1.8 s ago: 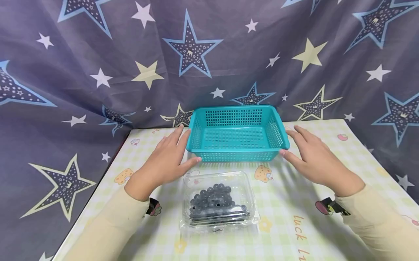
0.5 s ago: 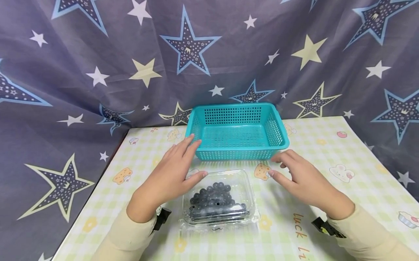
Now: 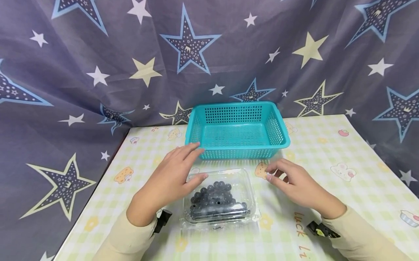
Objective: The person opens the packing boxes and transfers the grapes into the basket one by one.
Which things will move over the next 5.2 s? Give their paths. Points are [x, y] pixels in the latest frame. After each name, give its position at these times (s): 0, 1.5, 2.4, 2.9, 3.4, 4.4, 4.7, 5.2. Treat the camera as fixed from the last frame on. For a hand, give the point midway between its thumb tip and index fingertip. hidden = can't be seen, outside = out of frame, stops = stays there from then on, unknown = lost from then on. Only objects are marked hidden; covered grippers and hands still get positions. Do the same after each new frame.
clear plastic clamshell box: [219, 197] [219, 195] [215, 189] stops
left hand: [201, 161] [226, 211] [221, 199] [233, 198] [235, 199] [235, 200] [233, 200] [228, 199]
right hand: [260, 174] [257, 208] [248, 202] [249, 203] [248, 205] stops

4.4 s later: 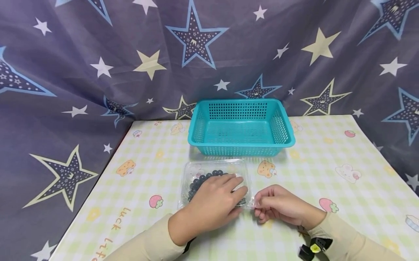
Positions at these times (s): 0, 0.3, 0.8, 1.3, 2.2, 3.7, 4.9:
left hand: [237, 199] [236, 198] [230, 197] [226, 199] [219, 197] [207, 197] [200, 196]

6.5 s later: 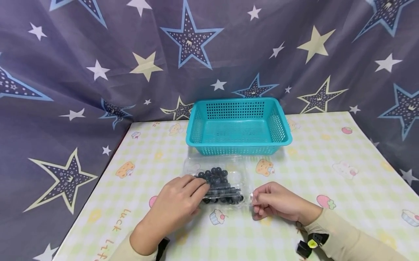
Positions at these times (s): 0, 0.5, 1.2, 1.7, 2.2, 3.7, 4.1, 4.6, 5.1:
clear plastic clamshell box: [216, 183] [215, 183] [216, 182] [217, 181] [217, 180] [213, 175] stops
left hand: [198, 188] [192, 187] [193, 187] [195, 179] [196, 161] [177, 145] [176, 141] stops
right hand: [249, 203] [248, 202] [250, 204] [250, 203] [251, 203] [240, 181] [234, 180] stops

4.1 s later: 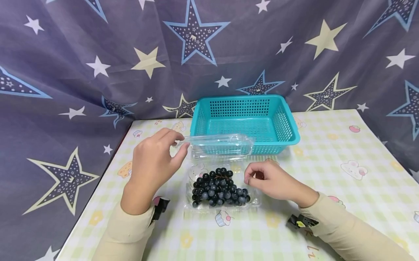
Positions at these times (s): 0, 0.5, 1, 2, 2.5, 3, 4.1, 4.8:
right hand: [240, 181] [241, 185] [239, 182] [229, 186] [225, 187] [227, 184] stops

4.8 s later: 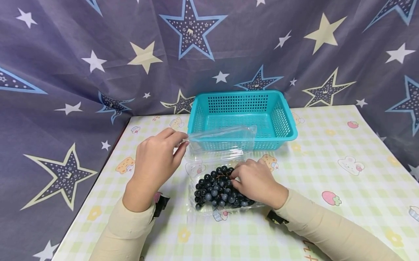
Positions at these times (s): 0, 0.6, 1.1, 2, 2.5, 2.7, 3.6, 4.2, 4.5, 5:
small bunch of glossy black grapes: [217, 177] [218, 176] [219, 176] [223, 173] [224, 172] [225, 171] [228, 167] [229, 163] [232, 159] [236, 156]
right hand: [225, 180] [225, 176] [221, 172] [227, 166] [227, 166] [227, 165] [229, 161] [231, 156] [235, 152] [239, 149]

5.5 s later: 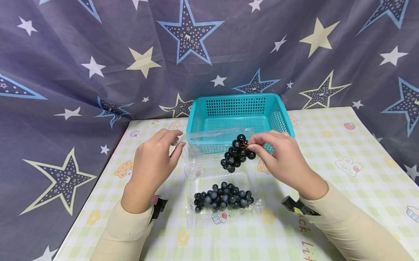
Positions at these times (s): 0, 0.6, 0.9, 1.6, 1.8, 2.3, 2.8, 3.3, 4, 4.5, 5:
small bunch of glossy black grapes: [237, 154] [242, 149] [244, 147] [251, 141] [253, 139] [258, 136] [262, 133] [267, 130] [270, 128] stops
right hand: [243, 146] [249, 142] [252, 139] [261, 133] [263, 131] [268, 128] [273, 125] [278, 121] [281, 118] stops

